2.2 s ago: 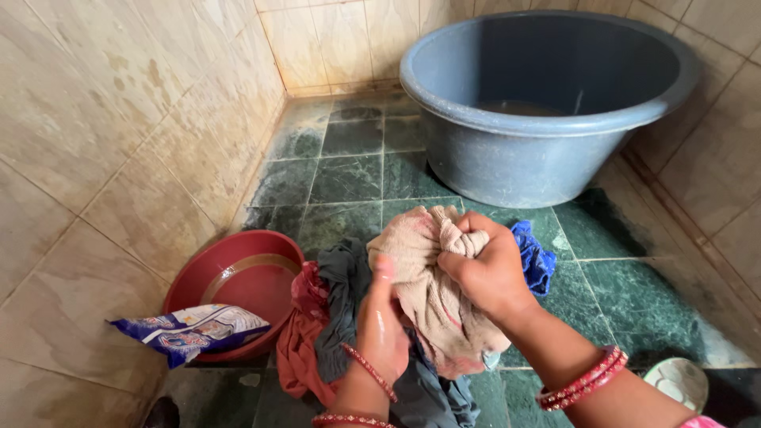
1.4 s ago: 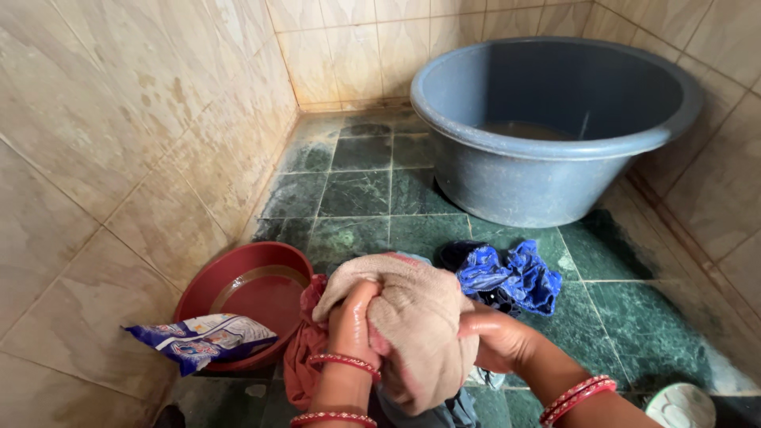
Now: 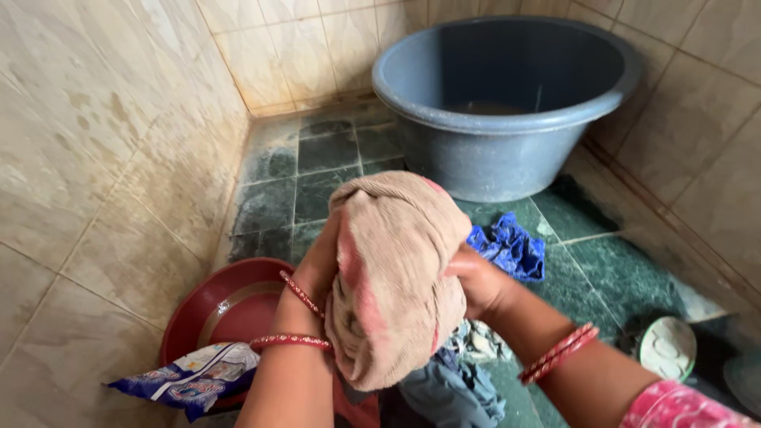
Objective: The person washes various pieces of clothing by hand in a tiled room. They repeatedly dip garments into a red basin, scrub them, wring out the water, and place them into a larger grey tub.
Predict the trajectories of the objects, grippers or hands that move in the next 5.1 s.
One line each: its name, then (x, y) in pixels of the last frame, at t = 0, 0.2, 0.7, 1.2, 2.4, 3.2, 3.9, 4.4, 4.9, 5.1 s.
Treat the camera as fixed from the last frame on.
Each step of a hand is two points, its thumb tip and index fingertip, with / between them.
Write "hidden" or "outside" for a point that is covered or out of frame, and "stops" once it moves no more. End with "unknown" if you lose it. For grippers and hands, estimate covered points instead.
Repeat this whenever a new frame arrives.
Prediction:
beige towel with pink marks: (395, 273) (417, 269) (483, 101) hidden (517, 111) stops
blue and navy clothing bunch: (509, 247) (509, 247) (509, 247) (509, 247) (505, 234) (499, 193) (449, 221) (460, 235) (452, 218) (456, 223)
left hand: (344, 197)/(383, 211) (366, 203)/(379, 219) (382, 279)/(381, 282) (443, 218)/(441, 217) (446, 247)/(448, 251) (379, 216)/(424, 202) (407, 222)/(402, 218) (382, 206)/(398, 217) (375, 205)/(406, 204) (393, 219)/(398, 212)
right hand: (430, 271)/(397, 234) (460, 246)/(418, 243) (528, 96)/(490, 88) (525, 72)/(514, 78) (499, 258)/(479, 244) (453, 194)/(433, 177) (429, 202)/(420, 202) (428, 215)/(418, 209) (419, 227)/(434, 205) (425, 231)/(422, 184)

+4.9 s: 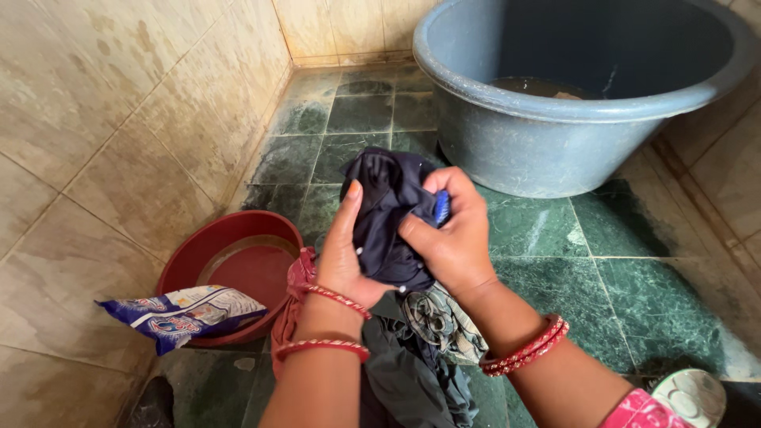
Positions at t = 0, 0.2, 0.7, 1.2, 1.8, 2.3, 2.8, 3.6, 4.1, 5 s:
blue and navy clothing bunch: (392, 218) (394, 224) (423, 214) (556, 47) hidden hidden hidden hidden hidden hidden
grey-green plaid cloth: (442, 321) (442, 321) (442, 321) (442, 321) (442, 321) (443, 310) (428, 306) (361, 205) (398, 274) (394, 271)
left hand: (354, 183)/(397, 187) (373, 203)/(386, 194) (348, 188)/(348, 176) (403, 211)/(405, 195) (383, 233)/(386, 229) (378, 248)/(386, 249) (375, 249)/(382, 272) (319, 154)/(316, 134) (379, 216)/(374, 209) (403, 257)/(411, 233)
right hand: (405, 216)/(426, 194) (409, 222)/(416, 166) (448, 192)/(420, 192) (592, 11)/(561, 36) (425, 252)/(421, 240) (453, 332)/(463, 291) (419, 259)/(417, 263) (421, 174)/(377, 133) (391, 211)/(383, 220) (413, 193)/(388, 220)

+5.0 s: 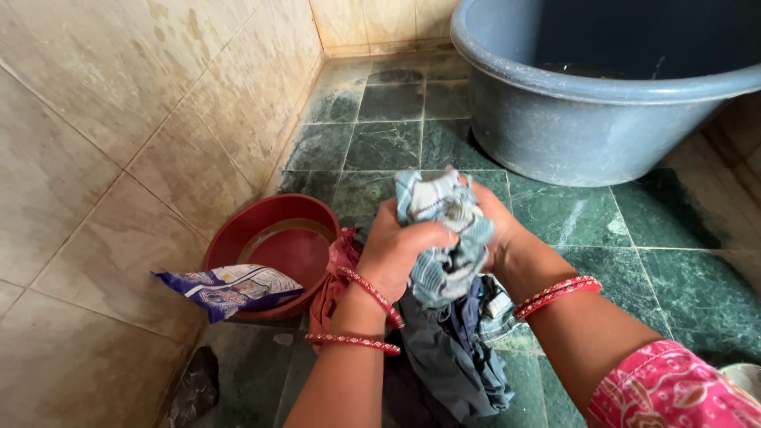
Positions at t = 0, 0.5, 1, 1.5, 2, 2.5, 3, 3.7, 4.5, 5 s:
grey-green plaid cloth: (442, 235) (391, 232) (392, 218) (400, 235) (385, 255) (371, 239) (302, 214) (319, 234) (465, 202) (454, 198)
left hand: (448, 227)/(455, 205) (372, 211)/(394, 217) (349, 184)/(364, 180) (372, 197)/(381, 186) (377, 204)/(385, 208) (384, 218)/(379, 198) (359, 199)/(359, 188) (351, 179)/(374, 197) (374, 174)/(373, 168) (370, 246)/(373, 270)
right hand: (453, 172)/(427, 197) (381, 202)/(392, 198) (416, 174)/(422, 174) (394, 200)/(401, 184) (375, 245)/(382, 235) (399, 222)/(413, 214) (407, 164)/(379, 188) (374, 211)/(374, 199) (404, 212)/(390, 168) (414, 171)/(407, 152)

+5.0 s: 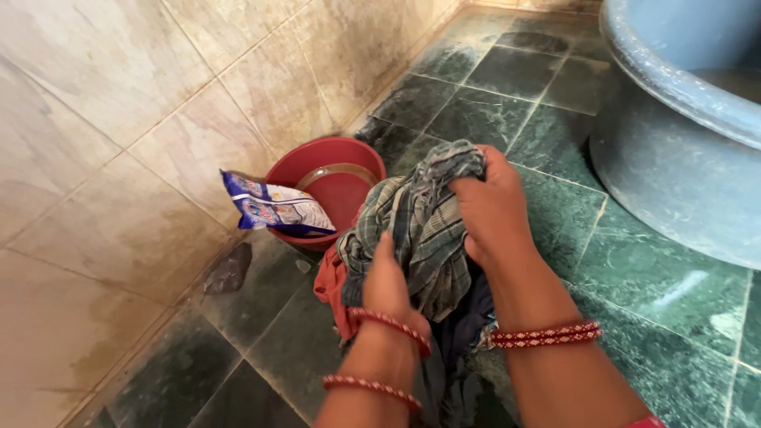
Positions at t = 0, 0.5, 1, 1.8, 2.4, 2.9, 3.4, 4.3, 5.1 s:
grey-green plaid cloth: (419, 232) (413, 191) (343, 215) (409, 274) (361, 235) (366, 227) (367, 257) (336, 279) (355, 320)
left hand: (382, 234)/(389, 256) (361, 184)/(426, 184) (351, 171)/(369, 177) (370, 231)/(365, 236) (334, 215)/(358, 228) (342, 215)/(345, 209) (332, 206)/(362, 215) (318, 222)/(317, 220) (338, 213)/(366, 213)
right hand: (451, 179)/(450, 157) (441, 150)/(430, 114) (346, 209)/(335, 171) (400, 239)/(404, 253) (268, 300)/(286, 307) (331, 255)/(356, 285) (361, 219)/(351, 198) (343, 236)/(344, 229) (320, 208)/(339, 214)

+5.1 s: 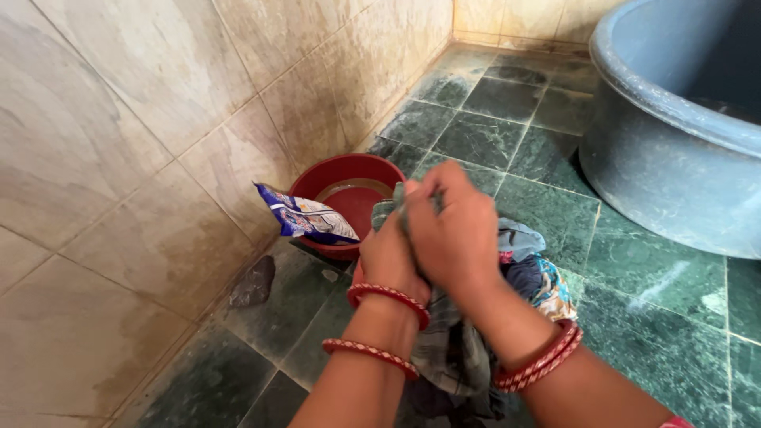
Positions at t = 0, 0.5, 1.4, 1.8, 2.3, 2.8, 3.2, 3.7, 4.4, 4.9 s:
grey-green plaid cloth: (434, 297) (438, 290) (438, 292) (420, 285) (435, 300) (428, 286) (427, 228) (414, 223) (404, 224) (517, 117)
left hand: (401, 204)/(422, 205) (413, 212)/(419, 208) (408, 216)/(424, 222) (392, 200)/(399, 206) (423, 233)/(430, 231) (411, 231)/(406, 232) (372, 186)/(396, 204) (371, 180)/(404, 181) (400, 188)/(377, 170) (459, 164)/(428, 138)
right hand: (412, 190)/(425, 196) (442, 185)/(424, 215) (430, 191)/(423, 227) (426, 217)/(416, 236) (458, 298)/(454, 328) (454, 274)/(437, 270) (472, 204)/(465, 180) (458, 200)/(430, 199) (435, 223)/(430, 187) (562, 113)/(535, 97)

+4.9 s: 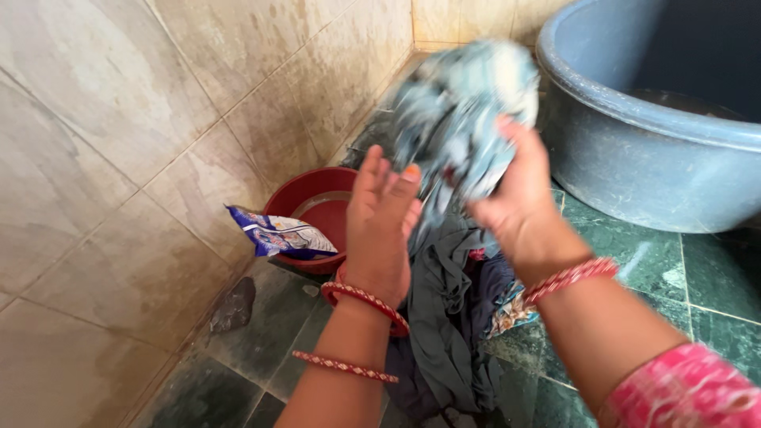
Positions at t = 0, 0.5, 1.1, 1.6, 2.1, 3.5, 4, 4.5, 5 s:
grey-green plaid cloth: (464, 125) (669, 56) hidden hidden hidden hidden outside stops
plain slate-grey garment: (442, 297) (442, 297) (442, 297) (442, 297) (424, 302) (377, 260) (426, 243) (416, 182) (413, 184)
left hand: (409, 175)/(383, 151) (441, 221)/(439, 201) (406, 219)/(412, 211) (376, 229)/(383, 224) (387, 241)/(391, 244) (336, 233)/(387, 217) (424, 254)/(416, 236) (414, 243)/(406, 214) (433, 232)/(433, 205)
right hand: (503, 118)/(479, 105) outside (451, 221)/(449, 211) (429, 355)/(430, 299) (440, 309)/(435, 278) (361, 235)/(355, 197) (423, 226)/(446, 227) (439, 228)/(435, 236) (442, 198)/(425, 217)

